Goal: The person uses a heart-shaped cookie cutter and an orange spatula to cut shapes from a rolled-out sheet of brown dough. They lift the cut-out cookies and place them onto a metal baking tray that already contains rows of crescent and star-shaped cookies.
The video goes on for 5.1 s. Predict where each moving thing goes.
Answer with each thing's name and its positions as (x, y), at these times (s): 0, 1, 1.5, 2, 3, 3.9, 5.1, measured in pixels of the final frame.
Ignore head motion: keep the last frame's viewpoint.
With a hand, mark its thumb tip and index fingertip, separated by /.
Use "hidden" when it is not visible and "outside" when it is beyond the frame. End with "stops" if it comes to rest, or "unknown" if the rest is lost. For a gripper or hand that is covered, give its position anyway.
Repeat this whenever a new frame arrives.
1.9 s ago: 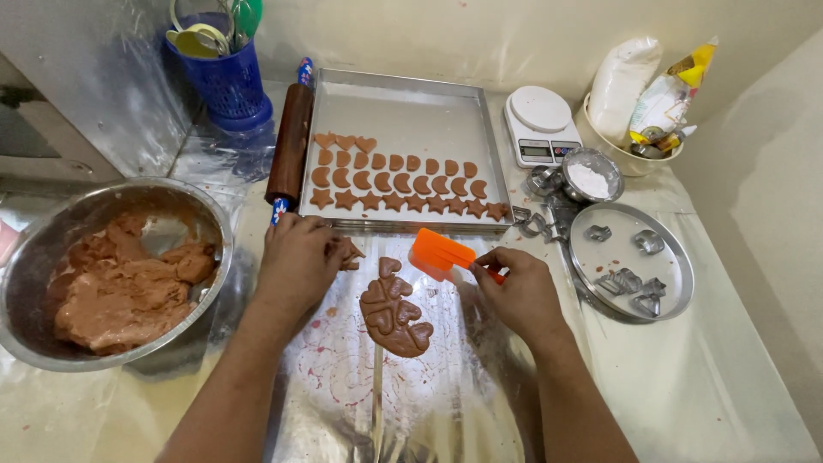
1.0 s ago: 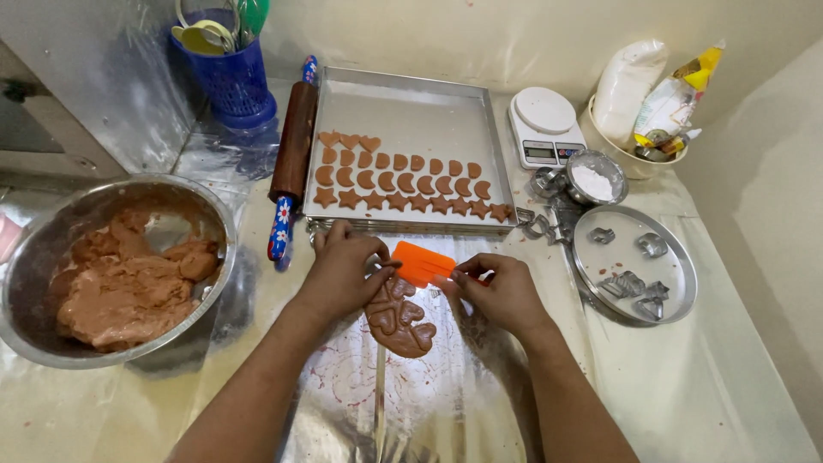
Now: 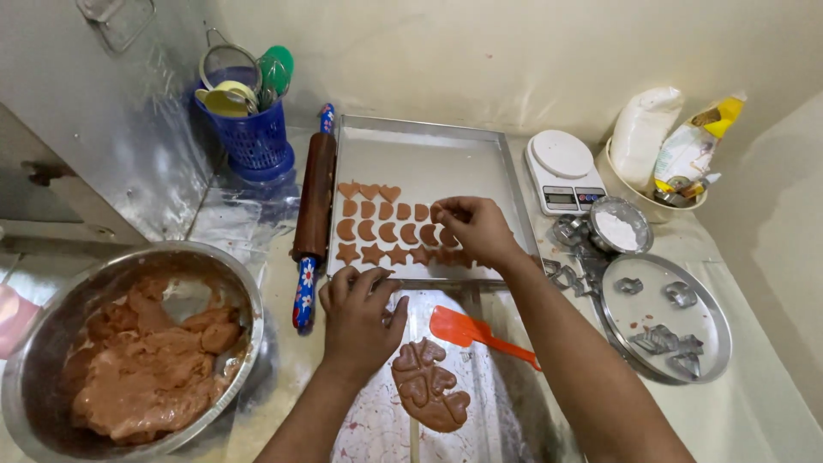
heart-shaped dough cookie: (436, 211) (405, 191) stops
left hand: (403, 299)/(398, 288) (395, 289)/(387, 274) (396, 289)/(388, 274) (402, 303)/(401, 292) (420, 350)/(413, 344) (426, 364)/(431, 346) (433, 350)/(425, 340)
right hand: (438, 216)/(436, 208) (405, 188)/(407, 191) (412, 183)/(408, 170) (502, 355)/(502, 337) (501, 340)/(498, 333) (500, 343)/(498, 335) (509, 350)/(510, 344)

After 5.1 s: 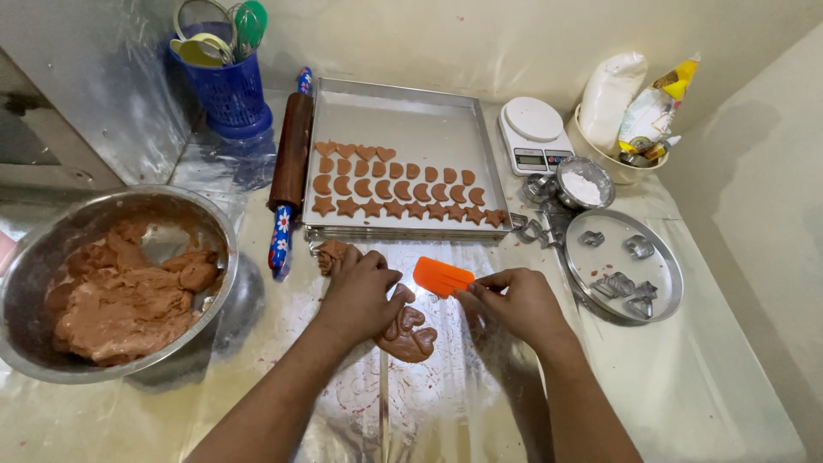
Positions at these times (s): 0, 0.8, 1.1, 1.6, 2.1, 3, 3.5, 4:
orange spatula: (446, 278) (437, 292) (435, 282) (438, 275) (424, 273) stops
heart-shaped dough cookie: (405, 295) (403, 293) (405, 281) (403, 265) (418, 256) (395, 151) (399, 153) (401, 155)
left hand: (404, 291)/(397, 284) (405, 292)/(396, 285) (408, 290)/(399, 272) (414, 273)/(405, 267) (417, 271)/(414, 256) (380, 246)/(370, 232) (383, 250)/(374, 239) (383, 247)/(374, 242)
right hand: (475, 289)/(476, 286) (467, 301)/(465, 299) (466, 291)/(464, 284) (471, 285)/(471, 281) (424, 266)/(418, 260) (392, 148)/(395, 155) (400, 151)/(400, 156) (399, 152)/(398, 152)

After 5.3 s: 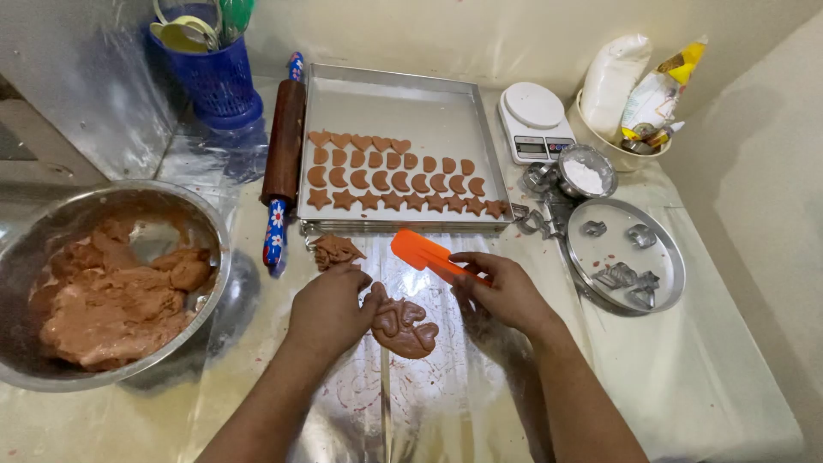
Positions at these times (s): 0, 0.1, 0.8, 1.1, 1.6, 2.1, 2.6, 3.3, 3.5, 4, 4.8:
orange spatula: (426, 253) (423, 251) (412, 280) (413, 280) (414, 263) stops
heart-shaped dough cookie: (378, 291) (378, 291) (380, 293) (378, 293) (377, 276) (408, 284) (427, 149) (413, 140) (413, 141) (416, 141) (418, 146)
left hand: (379, 292)/(370, 286) (379, 294)/(370, 287) (374, 296)/(365, 282) (381, 298)/(366, 282) (381, 279)/(376, 275) (408, 298)/(407, 289) (350, 251)/(353, 242) (354, 252)/(351, 240) (357, 254)/(355, 243) (357, 253)/(356, 244) (363, 259)/(356, 257)
right hand: (461, 278)/(454, 258) (460, 279)/(453, 258) (446, 286)/(446, 277) (446, 287)/(445, 275) (448, 278)/(450, 266) (405, 307)/(405, 274) (426, 148)/(424, 139) (409, 138)/(415, 136) (410, 140)/(415, 139) (413, 136)/(414, 133) (444, 205)/(442, 193)

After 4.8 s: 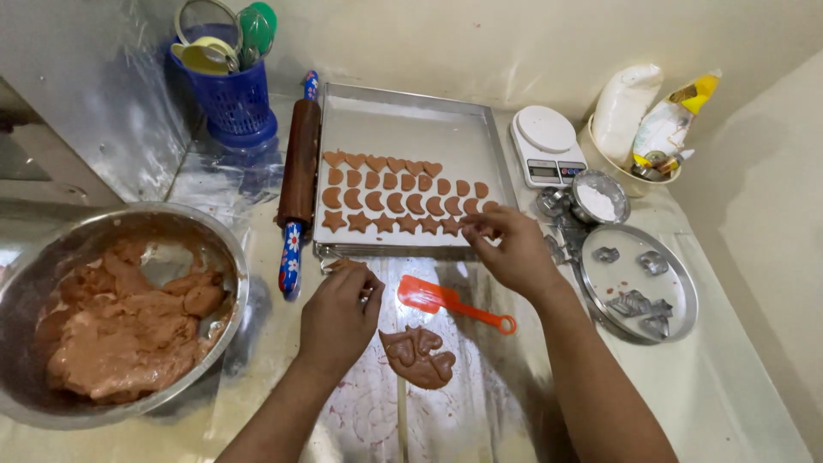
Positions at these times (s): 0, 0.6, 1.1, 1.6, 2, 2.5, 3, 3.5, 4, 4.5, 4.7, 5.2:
orange spatula: (432, 297) (433, 295) (460, 285) (454, 289) (453, 290) (458, 293) (450, 312) (455, 325) (454, 307) (447, 314) stops
heart-shaped dough cookie: (430, 341) (430, 341) (430, 341) (430, 341) (430, 341) (430, 341) (430, 341) (428, 340) (421, 318) (408, 294) (398, 290) (399, 291)
left hand: (381, 288)/(375, 286) (393, 316)/(394, 308) (414, 343)/(411, 332) (414, 345)/(418, 332) (410, 354)/(432, 350) (372, 288)/(375, 276) (429, 345)/(418, 332) (429, 349)/(423, 320) (433, 338)/(426, 324) (407, 297)/(402, 292) (397, 289)/(393, 285) (397, 287)/(396, 286)
right hand: (464, 234)/(462, 222) (468, 318)/(471, 307) (502, 301)/(498, 294) (497, 302)/(491, 295) (497, 304)/(491, 296) (500, 305)/(495, 297) (492, 318)/(487, 314) (499, 328)/(492, 321) (495, 321)/(492, 311) (448, 243)/(443, 232) (451, 178)/(449, 176) (425, 163)/(430, 163)

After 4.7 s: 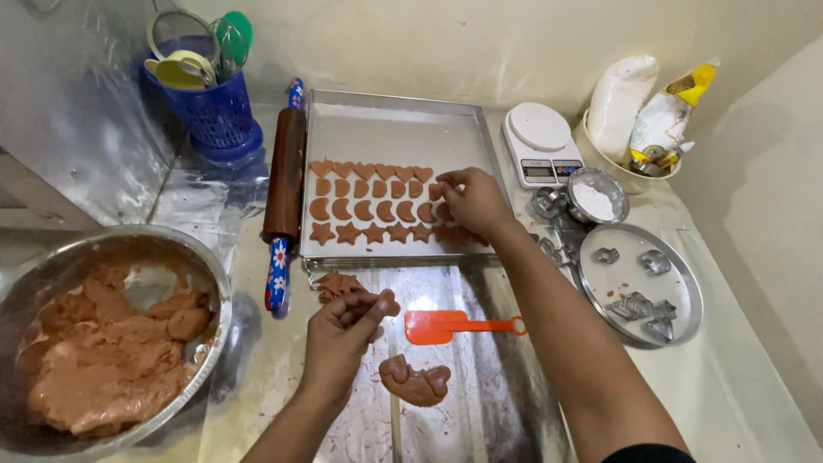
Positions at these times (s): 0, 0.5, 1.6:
right hand: (441, 183)/(440, 181) (414, 169)/(420, 167) (414, 169)/(421, 169)

